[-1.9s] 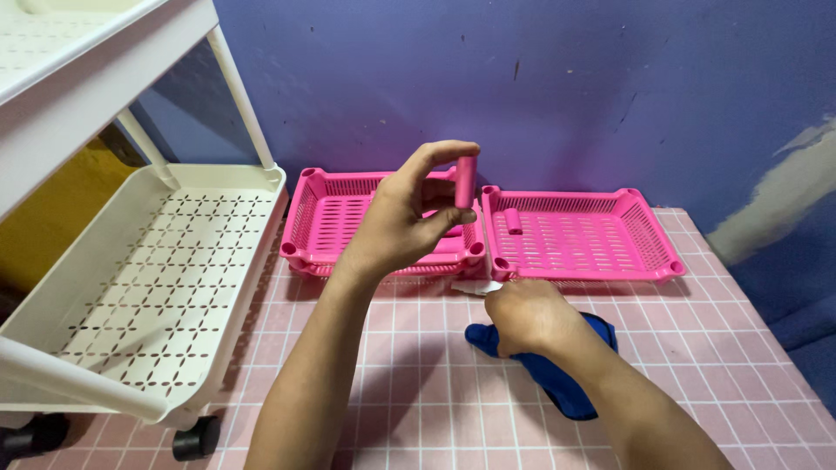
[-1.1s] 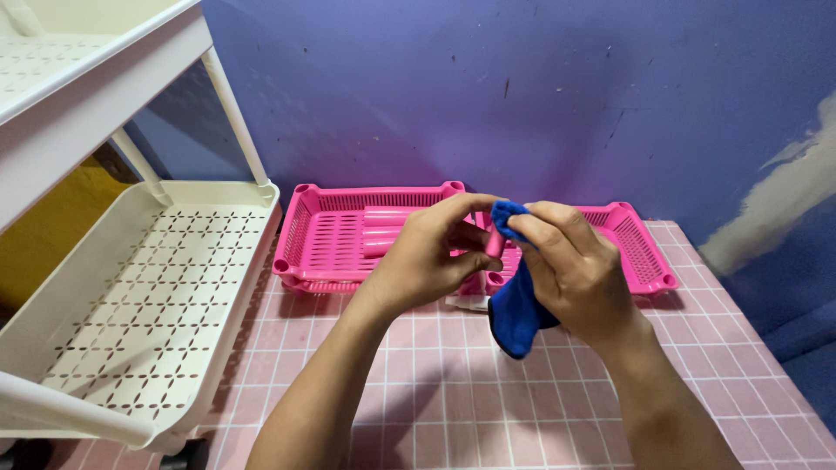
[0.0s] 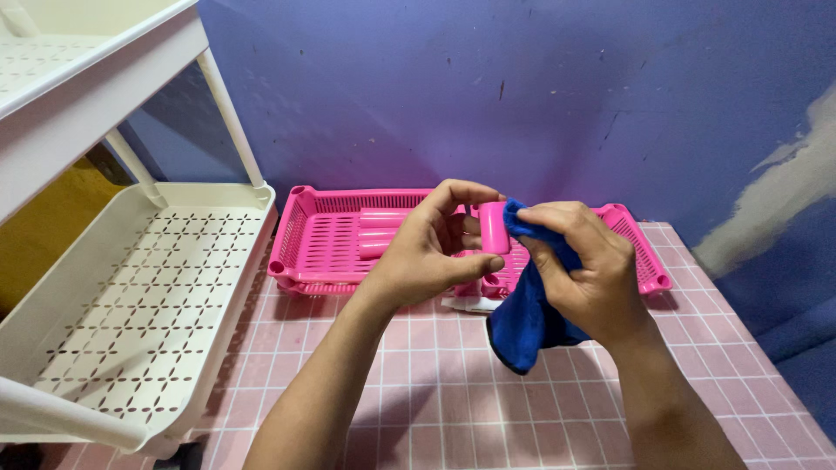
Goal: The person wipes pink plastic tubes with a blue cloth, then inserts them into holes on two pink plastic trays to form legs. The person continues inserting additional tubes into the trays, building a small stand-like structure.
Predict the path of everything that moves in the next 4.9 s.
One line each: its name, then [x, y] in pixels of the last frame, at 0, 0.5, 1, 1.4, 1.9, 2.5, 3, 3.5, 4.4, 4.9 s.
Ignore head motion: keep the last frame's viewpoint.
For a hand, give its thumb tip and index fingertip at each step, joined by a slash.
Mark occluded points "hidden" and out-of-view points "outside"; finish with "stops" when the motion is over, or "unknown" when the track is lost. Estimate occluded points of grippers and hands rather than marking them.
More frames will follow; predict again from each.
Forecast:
blue cloth: [529, 307] [534, 313] [529, 321] [525, 307] [531, 317] [519, 309] [528, 344] [546, 381] [550, 378] [551, 376]
short pink plastic tube: [494, 227] [500, 227] [495, 222] [491, 218] [490, 208] [490, 225] [472, 212] [378, 250] [380, 258] [381, 262]
left hand: [497, 263]/[496, 192] [499, 259]/[503, 199] [489, 254]/[496, 194] [492, 252]/[485, 181] [498, 238]/[481, 186] [499, 254]/[494, 195] [470, 241]/[477, 180] [382, 260]/[389, 230] [388, 262]/[396, 248] [520, 231]/[521, 226]
right hand: [528, 236]/[528, 212] [529, 238]/[530, 221] [523, 247]/[524, 232] [520, 250]/[520, 232] [523, 245]/[527, 227] [518, 242]/[520, 223] [504, 285]/[496, 265] [503, 331]/[490, 313] [522, 316]/[521, 312] [517, 338]/[516, 314]

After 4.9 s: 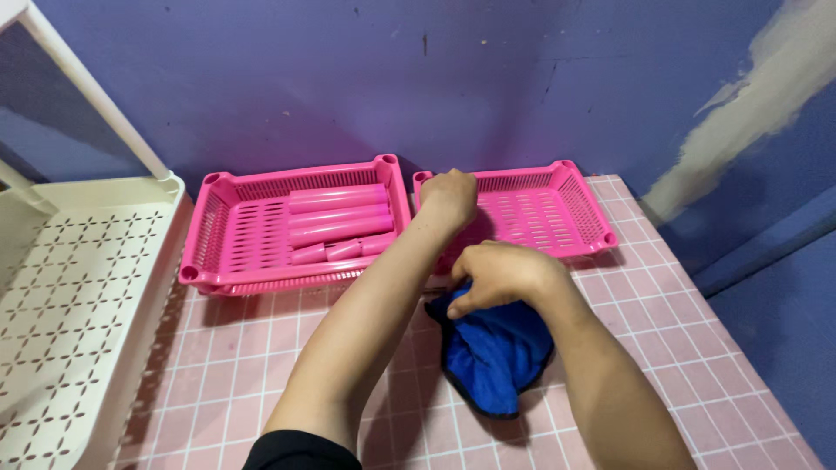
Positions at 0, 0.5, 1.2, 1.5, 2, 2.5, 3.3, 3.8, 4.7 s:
blue cloth: [494, 350] [483, 361] [415, 297] [439, 303] [444, 300] [444, 300] [443, 311] [449, 324] [436, 379]
short pink plastic tube: hidden hidden [402, 200] [404, 208] [403, 216] [399, 205] [396, 206] [401, 200] [385, 204]
left hand: [460, 200]/[461, 195] [455, 186]/[448, 163] [399, 236]/[406, 179] [406, 243]/[406, 187] [399, 239]/[404, 180] [393, 222]/[398, 161] [388, 203]/[400, 167] [393, 208]/[409, 169] [390, 207]/[399, 198]
right hand: [457, 317]/[457, 290] [445, 328]/[458, 297] [413, 231]/[403, 213] [422, 234]/[399, 211] [433, 217]/[417, 204] [426, 225]/[416, 208] [416, 241]/[405, 225] [418, 237]/[410, 222] [468, 223]/[463, 210]

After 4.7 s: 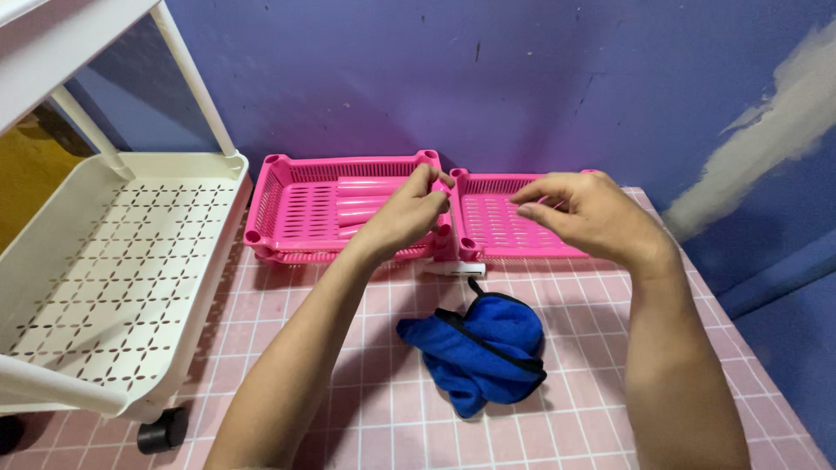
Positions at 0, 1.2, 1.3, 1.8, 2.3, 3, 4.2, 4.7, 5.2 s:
blue cloth: [477, 350] [442, 381] [429, 373] stops
pink slotted plastic tray: [538, 217] [538, 217] [538, 217] [538, 217] [538, 217] [538, 217] [546, 220] [573, 222] [581, 202]
left hand: [447, 191]/[454, 184] [459, 348]/[450, 327] [460, 320]/[447, 296] [409, 236]/[411, 221] [369, 244]/[364, 214] [323, 227]/[315, 219] [475, 263]/[475, 249] [495, 224]/[492, 220] [492, 142]/[497, 147]
right hand: [522, 210]/[516, 199] [630, 263]/[622, 244] [631, 265]/[626, 240] [614, 265]/[612, 241] [419, 236]/[414, 228] [338, 237]/[329, 229] [627, 261]/[620, 237] [648, 253]/[655, 225] [677, 204]/[705, 149]

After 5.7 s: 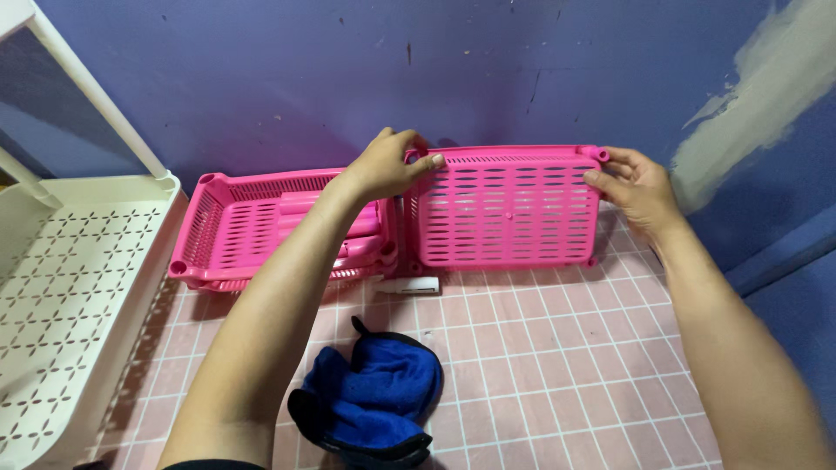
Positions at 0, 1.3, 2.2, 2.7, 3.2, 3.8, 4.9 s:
short pink plastic tube: hidden hidden hidden hidden hidden [394, 212] [423, 217]
pink slotted plastic tray: [506, 210] [506, 280] [519, 281] stops
left hand: [443, 164]/[424, 148] [455, 239]/[440, 226] [291, 255]/[284, 252] [277, 262]/[268, 246] [277, 253]/[272, 236] [391, 215]/[392, 203] [418, 223]/[425, 211]
right hand: [591, 174]/[597, 148] [563, 228]/[564, 232] [364, 268]/[360, 258] [302, 254]/[300, 243] [319, 233]/[316, 220] [407, 220]/[406, 200] [439, 221]/[436, 208]

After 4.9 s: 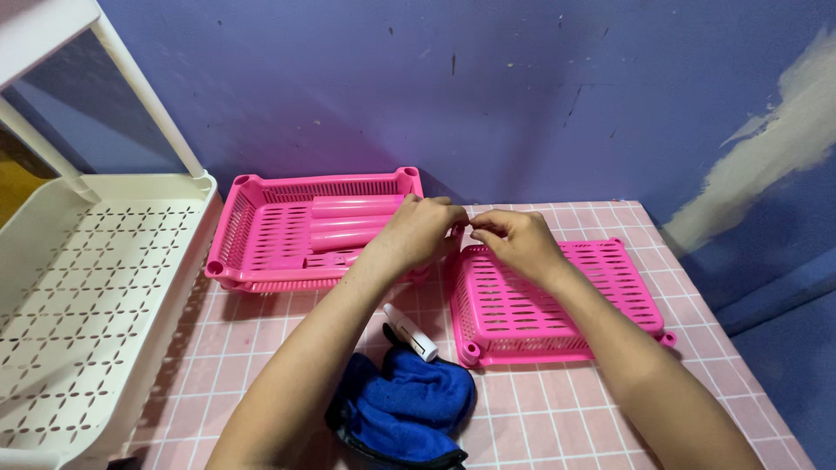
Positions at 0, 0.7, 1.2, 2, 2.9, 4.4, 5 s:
short pink plastic tube: [460, 230] hidden hidden hidden hidden hidden [453, 255]
left hand: [455, 236]/[462, 223] [459, 243]/[458, 233] [457, 236]/[461, 233] [454, 238]/[456, 237] [455, 240]/[466, 231] [285, 255]/[306, 247] [275, 252]/[286, 248]
right hand: [476, 234]/[473, 221] [472, 245]/[468, 233] [476, 246]/[470, 236] [481, 249]/[475, 245] [483, 251]/[479, 242] [401, 263]/[391, 246] [342, 255]/[330, 247]

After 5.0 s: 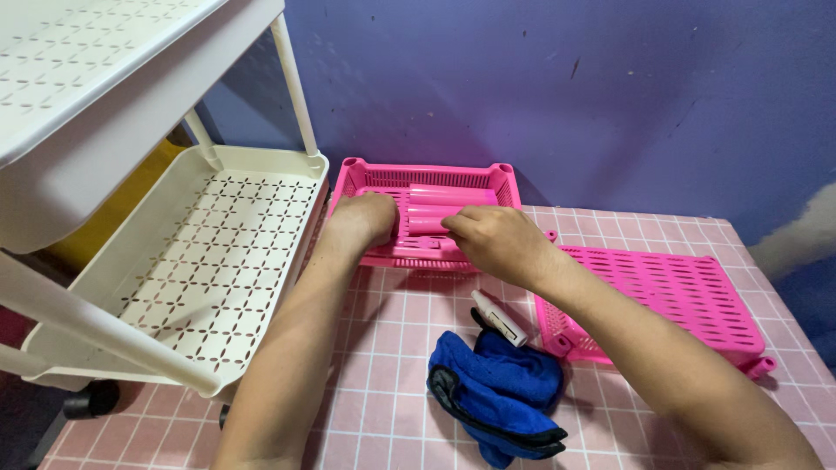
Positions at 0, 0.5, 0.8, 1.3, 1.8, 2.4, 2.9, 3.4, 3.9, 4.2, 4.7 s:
blue cloth: [496, 394] [496, 394] [496, 394] [496, 394] [496, 394] [496, 394] [496, 394] [501, 412] [418, 399] [397, 384] [392, 380]
short pink plastic tube: hidden hidden hidden [589, 317] [580, 335] [578, 337] [576, 341] [576, 344] [574, 347] [565, 345] [565, 345]
white marker-like tube: [499, 319] [499, 319] [499, 319] hidden hidden hidden hidden [489, 301] [388, 300] [317, 311] [314, 311]
left hand: [376, 227]/[383, 225] [468, 219]/[456, 214] [553, 259]/[540, 229] [576, 324]/[573, 301] [569, 339]/[577, 325] [571, 339]/[578, 328] [566, 349]/[572, 333] [567, 396]/[554, 334] [435, 354]/[430, 339] [417, 316]/[406, 286] [437, 242]/[434, 240]
right hand: [458, 235]/[448, 226] [507, 243]/[501, 218] [554, 273]/[555, 244] [586, 339]/[586, 301] [583, 351]/[581, 330] [588, 351]/[582, 335] [585, 356]/[582, 344] [585, 352]/[584, 339] [578, 358]/[576, 334] [548, 325]/[547, 307] [494, 248]/[487, 241]

